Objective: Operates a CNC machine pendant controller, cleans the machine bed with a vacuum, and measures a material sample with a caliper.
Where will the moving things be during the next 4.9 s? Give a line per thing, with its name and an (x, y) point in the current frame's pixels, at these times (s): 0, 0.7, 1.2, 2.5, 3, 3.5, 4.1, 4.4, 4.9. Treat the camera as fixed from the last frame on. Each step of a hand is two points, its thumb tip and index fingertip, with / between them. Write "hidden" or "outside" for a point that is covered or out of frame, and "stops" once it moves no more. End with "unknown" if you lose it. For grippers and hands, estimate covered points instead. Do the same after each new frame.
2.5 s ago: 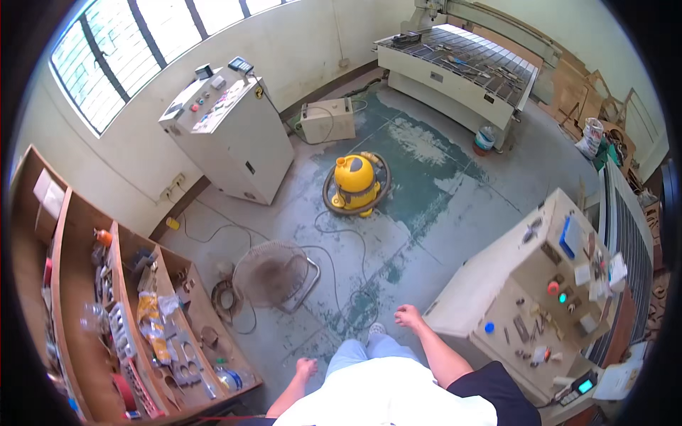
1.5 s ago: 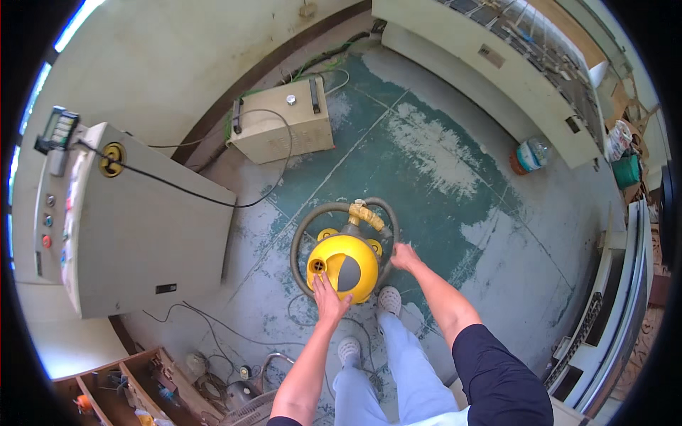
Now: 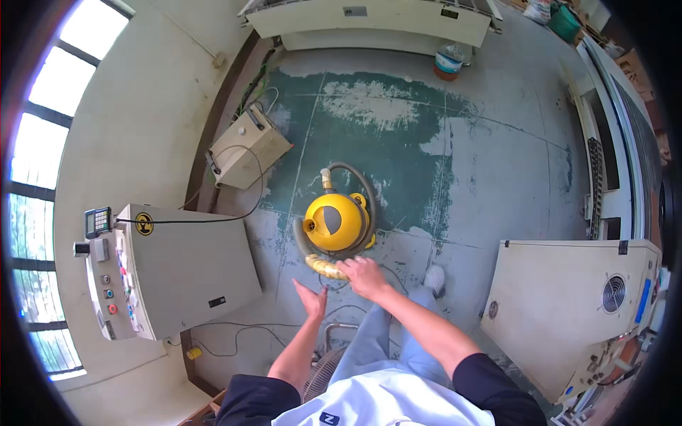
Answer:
yellow canister vacuum cleaner: (335, 222) (335, 222) (335, 222) outside outside outside (533, 421) (525, 410) (508, 394)
gray vacuum hose with yellow-taped nozzle: (354, 247) (482, 399) hidden hidden hidden hidden outside outside outside
left hand: (326, 287)/(292, 278) (493, 351)/(488, 339) (533, 414)/(545, 410) outside outside unknown
right hand: (351, 278)/(342, 265) (517, 377)/(562, 343) unknown

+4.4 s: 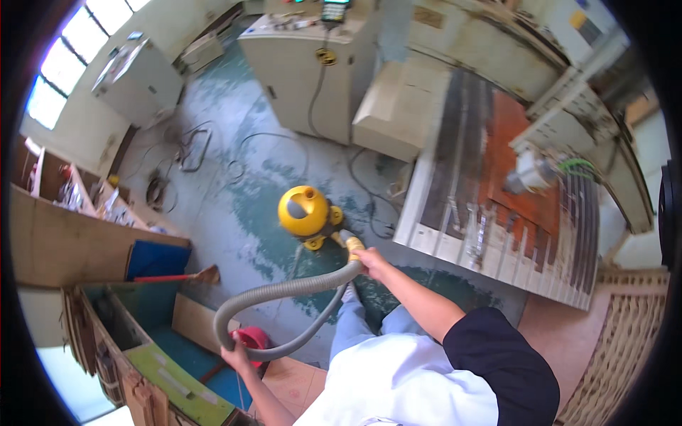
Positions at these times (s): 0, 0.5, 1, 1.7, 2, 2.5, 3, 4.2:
gray vacuum hose with yellow-taped nozzle: (256, 295) (291, 314) (275, 303) (358, 238) (377, 241) (394, 242) (397, 247) (381, 258)
left hand: (233, 332)/(234, 338) (274, 349)/(266, 350) (245, 333)/(236, 331) (312, 242)/(305, 232) (325, 255)/(316, 250) (328, 265)/(320, 261) (327, 276)/(318, 266) (345, 283)/(336, 276)
right hand: (350, 251)/(351, 255) (333, 234)/(339, 234) (335, 245)/(338, 242) (479, 230)/(478, 229) (481, 221)/(482, 222) (486, 211)/(490, 215) stops

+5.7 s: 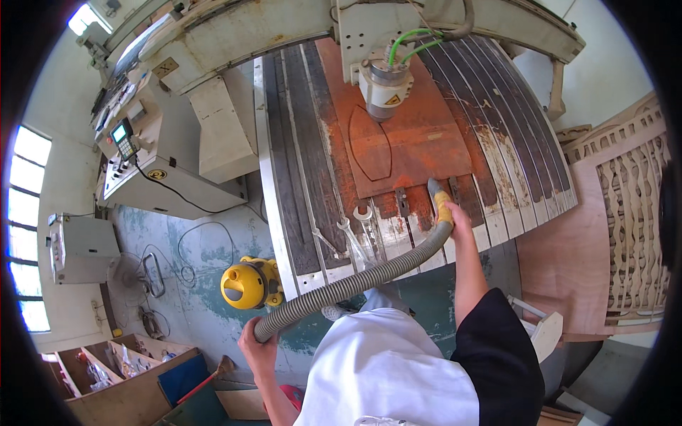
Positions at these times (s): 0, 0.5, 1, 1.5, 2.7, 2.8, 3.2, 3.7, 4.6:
gray vacuum hose with yellow-taped nozzle: (314, 300) (298, 298) (272, 309) (271, 299) (256, 305) (259, 312) (295, 294) (323, 262) (330, 270)
left hand: (274, 330)/(260, 320) (258, 324)/(245, 317) (233, 342)/(225, 339) (243, 345)/(234, 345) (230, 350)/(226, 350) (230, 352)/(225, 351) (271, 338)/(258, 335) (303, 309)/(285, 302) (296, 309)/(280, 297)
right hand: (446, 200)/(439, 205) (429, 211)/(422, 215) (402, 240)/(396, 243) (377, 184)/(375, 188) (366, 227)/(363, 232) (371, 222)/(369, 225) (400, 173)/(398, 178) (394, 127)/(394, 131) (443, 164)/(439, 171)

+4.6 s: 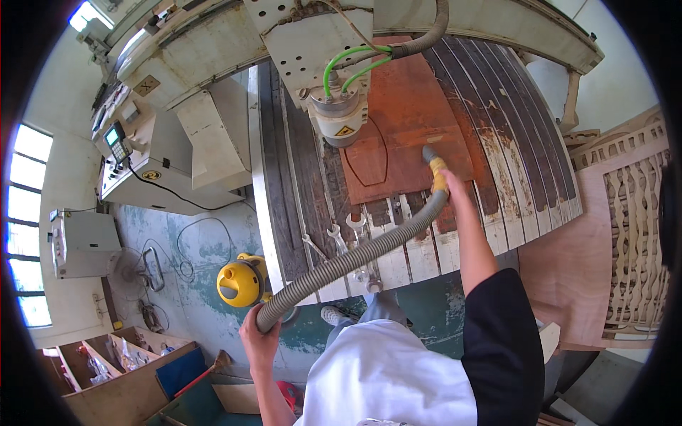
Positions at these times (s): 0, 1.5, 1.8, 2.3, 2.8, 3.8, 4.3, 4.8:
gray vacuum hose with yellow-taped nozzle: (314, 280) (307, 297) (293, 305) (240, 369) (151, 368) (254, 269) (258, 253) (258, 253)
left hand: (279, 320)/(263, 307) (267, 334)/(255, 324) (260, 337)/(247, 329) (222, 371)/(214, 367) (161, 371)/(158, 370) (287, 391)/(291, 392) (302, 392)/(307, 393) (262, 374)/(266, 374)
right hand: (440, 168)/(435, 175) (448, 214)/(443, 216) (439, 243)/(431, 247) (377, 279)/(377, 264) (250, 315)/(247, 300) (266, 289)/(272, 293) (256, 273)/(264, 267) (271, 329)/(278, 323)

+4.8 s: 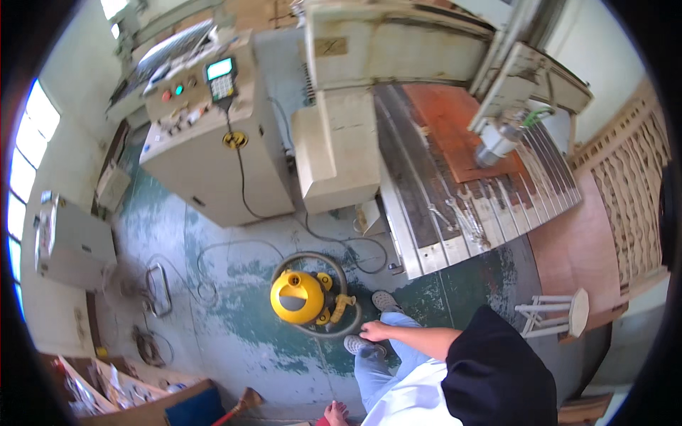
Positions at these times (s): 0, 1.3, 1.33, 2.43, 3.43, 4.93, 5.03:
black CNC pendant controller: (222, 79) (222, 79) (222, 79) (222, 79) (289, 41) (468, 200) (471, 199)
left hand: (334, 400)/(336, 401) (337, 353)/(337, 356) (336, 353)/(335, 356) (230, 154)/(218, 155) (302, 65)/(274, 49) (449, 239)/(414, 211) (453, 240)/(418, 213)
right hand: (359, 335)/(361, 329) (459, 255)/(461, 256) (459, 254)/(461, 255) (476, 247)/(477, 246) (344, 165)/(357, 140) (460, 244)/(448, 204) (465, 244)/(448, 206)

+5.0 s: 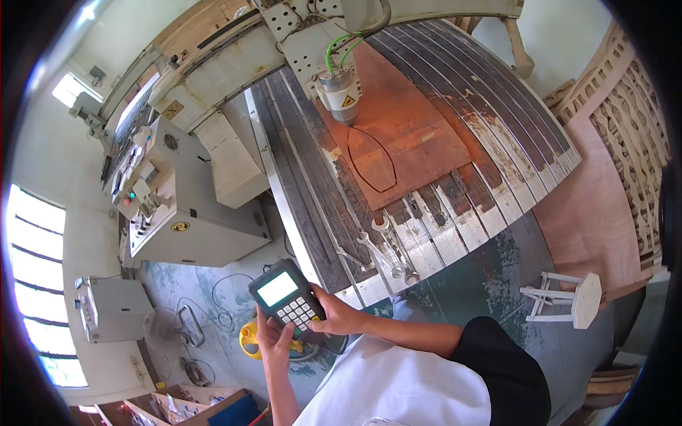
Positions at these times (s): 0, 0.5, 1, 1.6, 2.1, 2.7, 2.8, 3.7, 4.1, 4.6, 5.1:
black CNC pendant controller: (287, 298) (278, 302) (271, 301) stops
left hand: (292, 325)/(264, 300) (283, 327)/(255, 304) (273, 330)/(245, 309) stops
right hand: (309, 326)/(300, 284) (302, 328)/(289, 290) (291, 331)/(280, 291) (289, 337)/(279, 296) stops

